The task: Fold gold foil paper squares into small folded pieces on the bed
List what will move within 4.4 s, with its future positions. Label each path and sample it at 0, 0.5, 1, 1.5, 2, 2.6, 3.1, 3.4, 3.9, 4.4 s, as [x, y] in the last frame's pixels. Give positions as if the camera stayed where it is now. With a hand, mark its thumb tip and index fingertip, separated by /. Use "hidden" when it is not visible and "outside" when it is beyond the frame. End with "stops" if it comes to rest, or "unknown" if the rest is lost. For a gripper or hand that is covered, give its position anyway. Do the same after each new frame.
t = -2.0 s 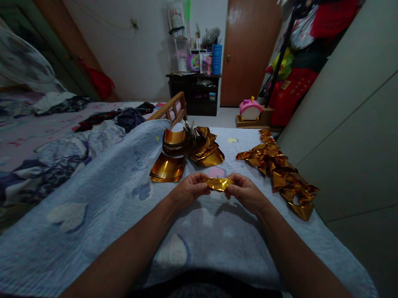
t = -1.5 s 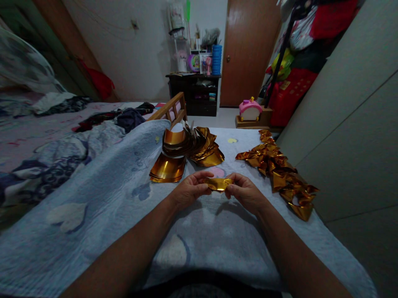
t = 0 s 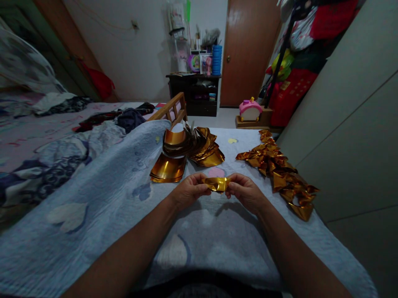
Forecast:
folded gold foil ingot: [216, 185] [217, 184] [217, 186] [217, 185] [215, 195] [213, 186] [221, 174] [242, 158] [269, 154] [281, 153]
left hand: [209, 187]/[207, 182] [207, 184]/[207, 180] [208, 183]/[207, 181] [210, 183]/[209, 179] [205, 184]/[210, 186] [202, 181]/[207, 181] [207, 184]/[212, 169] [206, 184]/[211, 168] [204, 183]/[211, 176] [205, 184]/[212, 178]
right hand: [229, 185]/[227, 185] [228, 185]/[228, 185] [227, 185]/[228, 185] [226, 185]/[228, 182] [227, 181]/[228, 181] [219, 191]/[224, 186] [228, 182]/[230, 181] [245, 169]/[247, 169] [265, 164]/[268, 163] [267, 166]/[272, 157]

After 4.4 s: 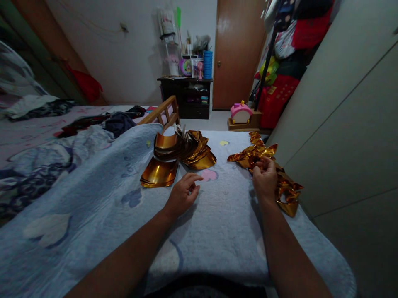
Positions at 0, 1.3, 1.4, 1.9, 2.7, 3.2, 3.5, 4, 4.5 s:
gold foil paper square: [159, 173] [159, 173] [159, 173] [156, 170] [159, 170] [158, 170] [157, 168] [172, 160] [202, 172]
left hand: [197, 187]/[204, 181] [181, 173]/[179, 164] [180, 173]/[174, 164] [176, 174]/[175, 177] [177, 176]/[174, 178] [175, 174]/[176, 177] [172, 173]/[174, 176] [178, 169]/[176, 171] [198, 185]/[201, 186]
right hand: [256, 167]/[260, 158] [245, 169]/[246, 163] [244, 170]/[244, 164] [241, 170]/[240, 165] [240, 171]/[238, 166] [239, 172]/[237, 166] [238, 171]/[237, 166] [235, 171]/[235, 167] [222, 175]/[222, 173]

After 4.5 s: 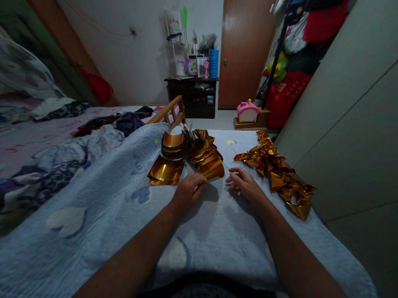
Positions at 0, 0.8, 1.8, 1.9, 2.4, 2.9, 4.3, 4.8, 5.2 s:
gold foil paper square: [211, 171] [223, 189] [217, 191] [216, 192] [214, 195] [216, 195] [213, 193] [214, 194] [214, 190]
left hand: [205, 184]/[207, 185] [215, 193]/[216, 188] [205, 193]/[212, 182] [205, 193]/[211, 183] [208, 198]/[213, 199] [211, 197]/[210, 198] [209, 191]/[210, 183] [209, 193]/[210, 183] [212, 189]/[209, 180]
right hand: [229, 174]/[228, 173] [227, 180]/[227, 179] [223, 195]/[215, 185] [223, 196]/[215, 187] [225, 200]/[217, 194] [223, 192]/[221, 196] [220, 190]/[219, 182] [222, 190]/[218, 186] [221, 187]/[222, 170]

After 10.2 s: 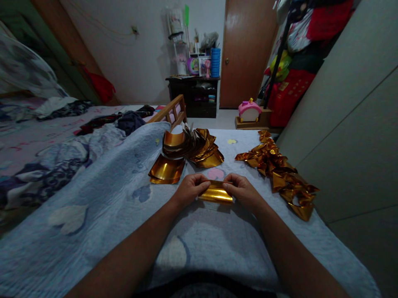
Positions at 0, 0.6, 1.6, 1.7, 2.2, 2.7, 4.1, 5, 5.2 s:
left hand: [212, 184]/[208, 188] [212, 184]/[207, 190] [204, 186]/[207, 188] [204, 187]/[207, 188] [204, 184]/[209, 180] [206, 189]/[212, 192] [211, 199]/[217, 186] [207, 201]/[215, 186] [207, 201]/[216, 186]
right hand: [222, 186]/[225, 187] [222, 185]/[225, 186] [223, 185]/[225, 179] [224, 184]/[226, 179] [224, 183]/[225, 179] [224, 182]/[226, 178] [217, 193]/[215, 192] [226, 198]/[231, 180] [232, 198]/[235, 181]

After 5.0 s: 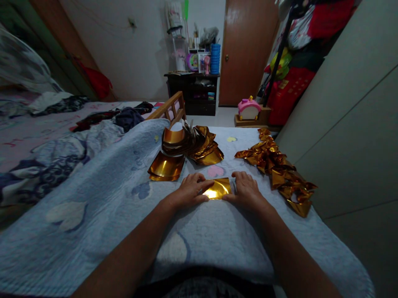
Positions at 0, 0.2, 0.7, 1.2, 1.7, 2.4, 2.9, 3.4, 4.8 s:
left hand: [207, 198]/[215, 183] [207, 197]/[215, 183] [209, 198]/[214, 191] [211, 195]/[214, 195] [209, 196]/[209, 198] [207, 196]/[209, 198] [209, 193]/[210, 196] [209, 190]/[208, 193] [207, 188]/[206, 190]
right hand: [225, 195]/[231, 177] [231, 195]/[235, 178] [224, 197]/[222, 195] [220, 193]/[216, 193] [216, 194]/[215, 195] [225, 193]/[224, 189] [223, 194]/[220, 198] [224, 189]/[221, 194] [223, 187]/[224, 190]

